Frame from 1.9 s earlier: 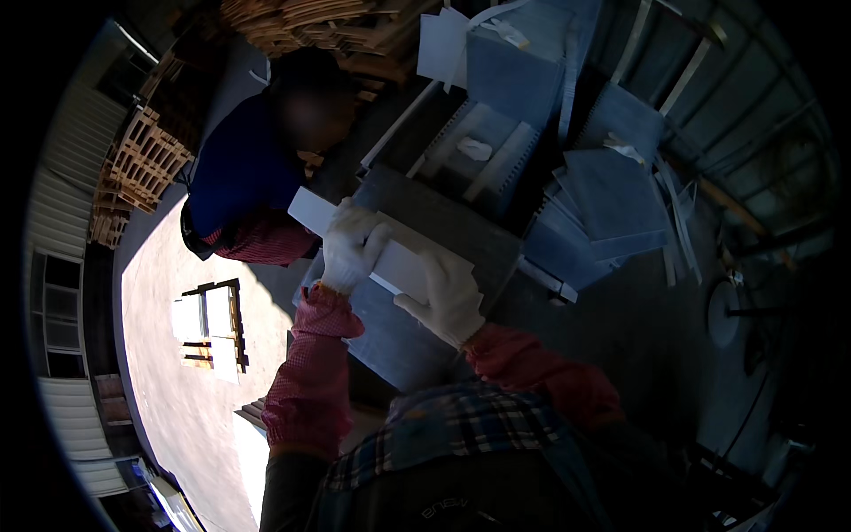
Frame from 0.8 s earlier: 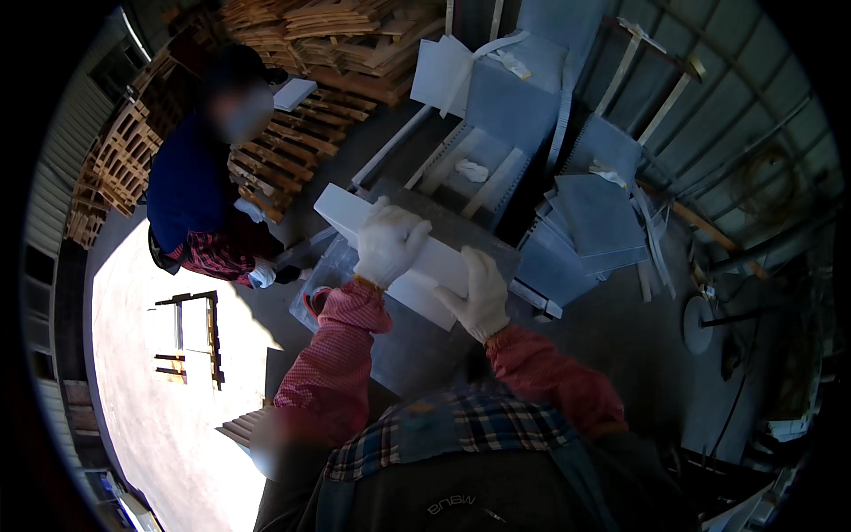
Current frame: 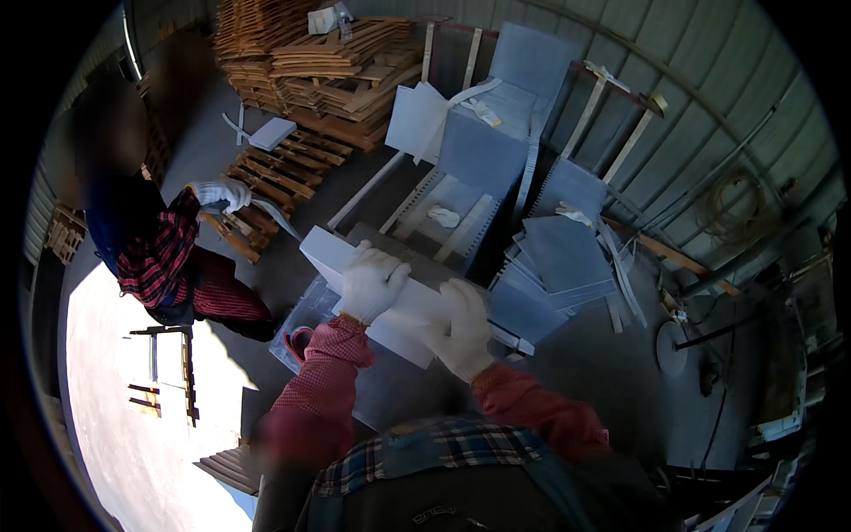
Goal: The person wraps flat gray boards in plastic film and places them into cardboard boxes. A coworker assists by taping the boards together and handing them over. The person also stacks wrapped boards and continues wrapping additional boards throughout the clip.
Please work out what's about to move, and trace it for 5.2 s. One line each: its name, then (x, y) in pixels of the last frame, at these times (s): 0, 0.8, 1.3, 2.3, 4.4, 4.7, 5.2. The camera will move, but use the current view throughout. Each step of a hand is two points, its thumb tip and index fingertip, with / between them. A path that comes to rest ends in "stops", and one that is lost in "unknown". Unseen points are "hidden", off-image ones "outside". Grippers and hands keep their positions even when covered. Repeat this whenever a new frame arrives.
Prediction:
left hand: (403, 267)/(400, 267) (394, 268)/(390, 269) (400, 270)/(395, 271) (405, 269)/(395, 276) (408, 267)/(397, 272) (410, 266)/(399, 270) (362, 251)/(316, 224)

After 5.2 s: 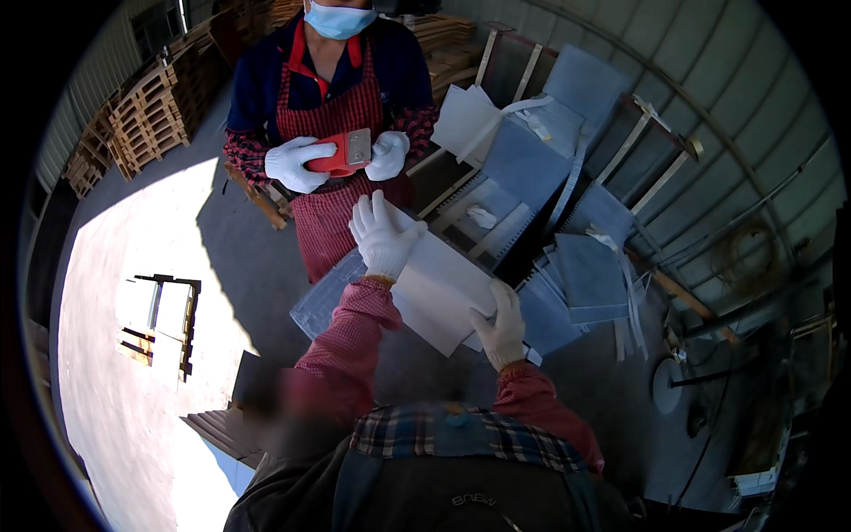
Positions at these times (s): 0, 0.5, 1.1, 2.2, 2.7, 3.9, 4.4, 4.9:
white cardboard box of gray boards: (432, 277) (425, 282) (429, 290) (432, 277) (427, 270) (411, 265) (419, 275) (425, 283)
left hand: (421, 227)/(381, 191) (392, 209)/(361, 202) (380, 207)/(360, 202) (354, 212)/(362, 213) (511, 293)/(501, 270) (507, 286)/(491, 285) (506, 281)/(488, 279) (501, 288)/(466, 263)
right hand: (473, 313)/(493, 281) (466, 318)/(498, 288) (460, 329)/(481, 310) (462, 312)/(487, 292) (465, 311)/(486, 290) (458, 308)/(447, 319) stops

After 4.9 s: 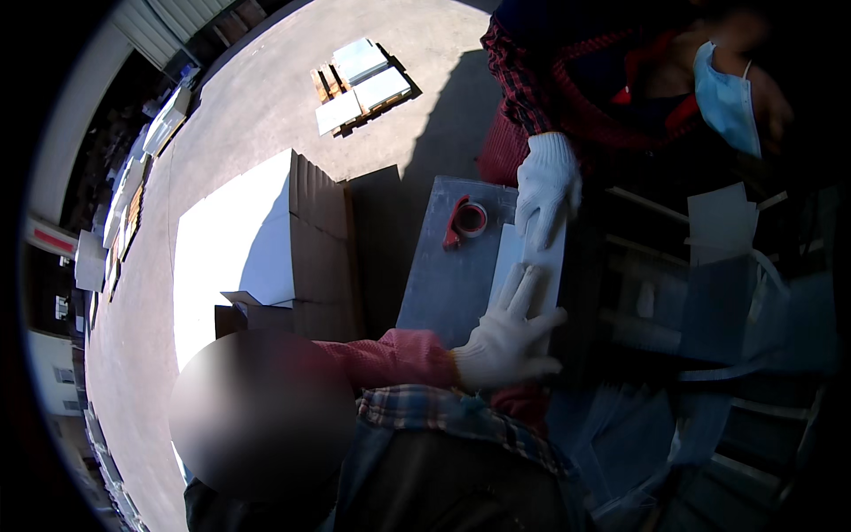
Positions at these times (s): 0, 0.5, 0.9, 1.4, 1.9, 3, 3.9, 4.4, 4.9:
white cardboard box of gray boards: (532, 279) (484, 261) (542, 270) (540, 264) (539, 271) (511, 268) (511, 268) (515, 242) (511, 240)
left hand: (550, 364)/(558, 309) (426, 297)/(413, 282) (479, 282)/(494, 300) (472, 244)/(491, 267) (498, 290)/(508, 295) (504, 292)/(493, 304) (526, 327)/(529, 312) (536, 330)/(532, 313) (546, 326)/(536, 313)
right hand: (532, 323)/(513, 319) (527, 331)/(513, 319) (581, 348)/(592, 344) (507, 356)/(531, 351) (525, 367)/(550, 342) (487, 351)/(516, 320) (520, 342)/(542, 331) (528, 345)/(554, 340) (494, 316)/(545, 335)

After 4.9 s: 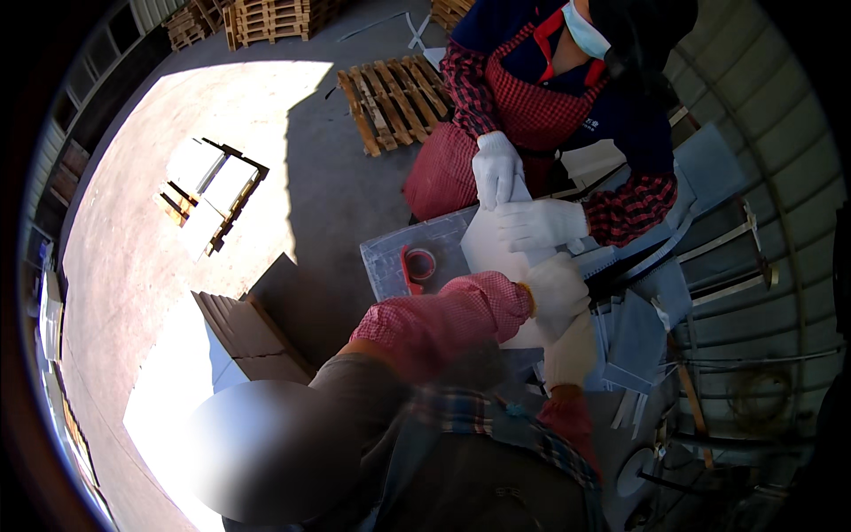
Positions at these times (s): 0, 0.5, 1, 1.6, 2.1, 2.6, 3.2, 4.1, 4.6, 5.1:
white cardboard box of gray boards: (512, 261) (518, 259) (535, 272) (531, 274) (534, 271) (528, 274) (528, 274) (530, 281) (526, 277) (536, 272)
left hand: (583, 303)/(567, 300) (562, 297)/(566, 288) (492, 232)/(486, 226) (522, 194)/(507, 186) (527, 192)/(509, 188) (522, 190)/(508, 187) (521, 188)/(505, 184) (524, 187)/(509, 183) (515, 184)/(503, 183) (514, 178)/(507, 183)
right hand: (541, 323)/(582, 309) (544, 315)/(584, 305) (549, 317)/(586, 309) (547, 319)/(587, 311) (549, 329)/(593, 324) (529, 332)/(559, 326) (506, 357)/(534, 350) (505, 366)/(516, 361) (522, 340)/(550, 330) (539, 328)/(569, 318)

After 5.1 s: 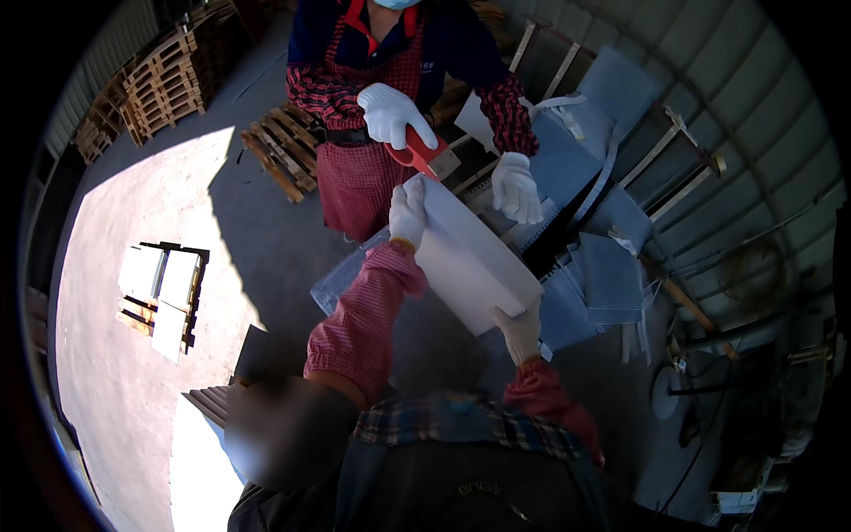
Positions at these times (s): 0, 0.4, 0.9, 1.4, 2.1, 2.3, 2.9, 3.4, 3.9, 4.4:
white cardboard box of gray boards: (469, 258) (470, 255) (455, 250) (457, 254) (466, 257) (465, 258) (455, 273) (432, 284) (411, 295) (352, 271)
left hand: (415, 180)/(413, 186) (405, 195)/(405, 194) (533, 278)/(525, 258) (533, 300)/(531, 298) (505, 296)/(469, 290) (514, 292)/(477, 287) (500, 287)/(456, 284) (456, 322)/(416, 341) (400, 341)/(381, 348) (303, 301)/(313, 311)
right hand: (493, 309)/(520, 287) (497, 307)/(523, 287) (492, 304)/(522, 282) (495, 309)/(504, 289) (487, 310)/(508, 286) (495, 305)/(501, 289) (494, 302)/(467, 306) (473, 308)/(455, 322) (485, 312)/(478, 312) (435, 289)/(439, 285)

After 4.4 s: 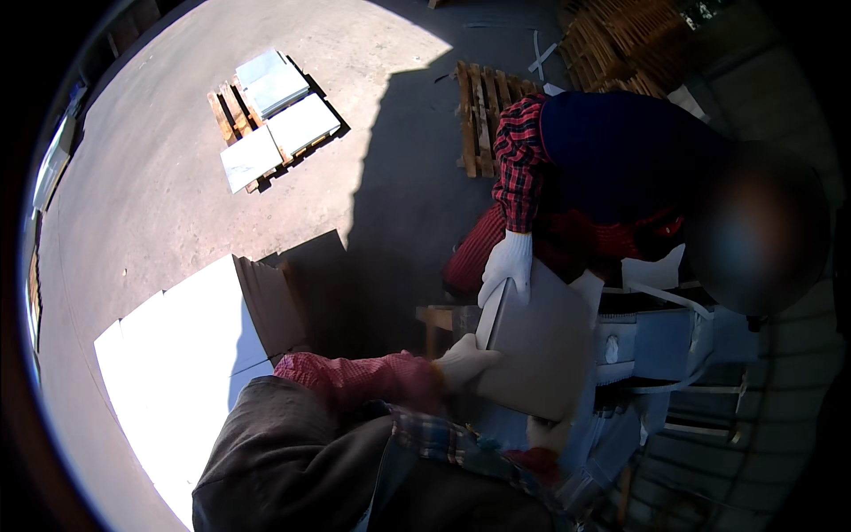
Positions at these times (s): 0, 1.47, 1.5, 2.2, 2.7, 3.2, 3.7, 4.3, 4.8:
white cardboard box of gray boards: (535, 343) (446, 169) (445, 162) (492, 86) (510, 65) (514, 41) (535, 49) (554, 78) (557, 99)
left hand: (505, 355)/(485, 350) (407, 187)/(414, 202) (409, 180)/(415, 196) (479, 94)/(474, 106) (504, 70)/(496, 83) (513, 39)/(509, 50) (526, 52)/(519, 61) (543, 77)/(540, 86) (548, 95)/(547, 103)
right hand: (568, 402)/(564, 394) (505, 203)/(500, 203) (505, 195)/(499, 195) (533, 99)/(527, 101) (544, 75)/(537, 85) (539, 63)/(530, 57) (559, 60)/(552, 63) (575, 92)/(571, 101) (574, 113)/(573, 119)

